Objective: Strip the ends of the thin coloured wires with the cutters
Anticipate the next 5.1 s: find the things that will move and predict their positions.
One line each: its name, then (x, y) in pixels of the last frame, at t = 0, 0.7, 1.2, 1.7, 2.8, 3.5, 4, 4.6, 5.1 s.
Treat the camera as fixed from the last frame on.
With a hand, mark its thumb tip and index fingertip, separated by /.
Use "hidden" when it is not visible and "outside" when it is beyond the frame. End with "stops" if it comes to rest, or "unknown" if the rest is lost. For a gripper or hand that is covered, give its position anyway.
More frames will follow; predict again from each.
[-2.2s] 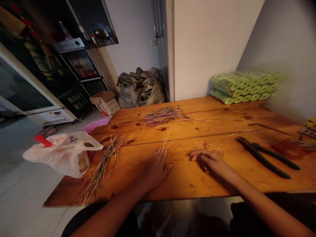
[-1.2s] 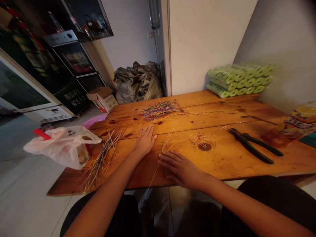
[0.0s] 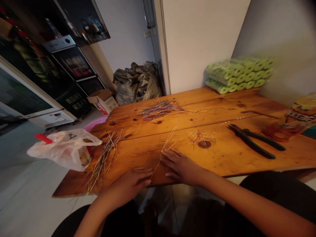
left hand: (151, 181)/(155, 172) (146, 132)/(145, 127) (151, 130)/(147, 127) (153, 134)/(146, 132) (156, 160)/(155, 152) (138, 154)/(146, 149) (144, 164)/(153, 160) (145, 166)/(155, 158) (143, 169)/(152, 155)

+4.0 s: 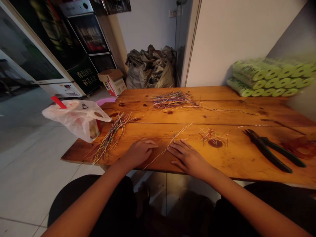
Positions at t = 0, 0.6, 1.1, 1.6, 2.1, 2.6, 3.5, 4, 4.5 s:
left hand: (150, 148)/(160, 147) (151, 151)/(161, 146) (148, 153)/(159, 142) (151, 154)/(159, 145) (142, 157)/(153, 155) (158, 153)/(159, 145) (154, 148)/(154, 150) stops
right hand: (172, 162)/(167, 149) (172, 161)/(168, 149) (172, 161)/(167, 149) (172, 161)/(167, 149) (172, 161)/(168, 149) (172, 161)/(168, 149) (173, 159)/(169, 151) (174, 157)/(171, 148) (175, 155)/(171, 146)

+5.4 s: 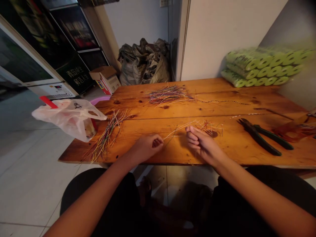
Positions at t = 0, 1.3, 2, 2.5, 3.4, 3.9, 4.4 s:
small bunch of thin pale wires: (178, 130) (178, 130) (178, 130) (178, 138) (173, 151) (167, 146) (182, 135)
single long thin pale wire: (165, 138) (138, 155) (202, 151) (231, 142) (222, 149) (189, 145) (194, 129)
left hand: (163, 145)/(164, 145) (138, 161)/(131, 158) (185, 161)/(181, 159) (173, 151)/(175, 143) (167, 160)/(173, 155) (170, 156)/(169, 151) (184, 150)/(183, 145)
right hand: (190, 128)/(187, 132) (188, 132)/(182, 136) (198, 145)/(202, 159) (226, 132)/(226, 140) (220, 145)/(222, 154) (183, 142)/(178, 145) (189, 127)/(181, 131)

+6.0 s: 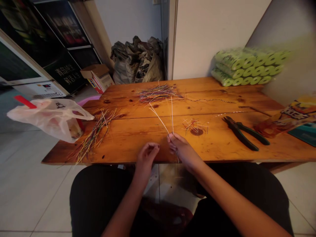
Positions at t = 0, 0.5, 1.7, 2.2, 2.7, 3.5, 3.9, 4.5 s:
small bunch of thin pale wires: (169, 135) (162, 138) (141, 131) (142, 131) (153, 135) (160, 137) (155, 135) (154, 134)
left hand: (159, 145)/(161, 145) (163, 140)/(163, 141) (144, 131)/(143, 133) (145, 132)/(146, 133) (161, 138)/(161, 139) (164, 139)/(164, 143) (159, 135)/(159, 139) (157, 135)/(157, 138)
right hand: (169, 134)/(170, 143) (164, 142)/(165, 148) (174, 161)/(171, 155) (176, 163)/(171, 161) (180, 150)/(177, 150) (167, 138)/(167, 139) (162, 140)/(160, 135) (164, 140)/(158, 135)

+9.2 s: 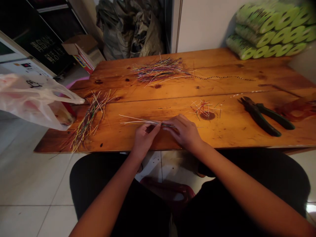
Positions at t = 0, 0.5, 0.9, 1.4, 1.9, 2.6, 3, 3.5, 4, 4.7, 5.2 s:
right hand: (165, 127)/(163, 123) (167, 126)/(164, 125) (167, 123)/(167, 120) (164, 127)/(166, 123) (164, 127)/(164, 127) (164, 128)/(164, 123) (167, 125)/(167, 130) (166, 125)/(165, 122) stops

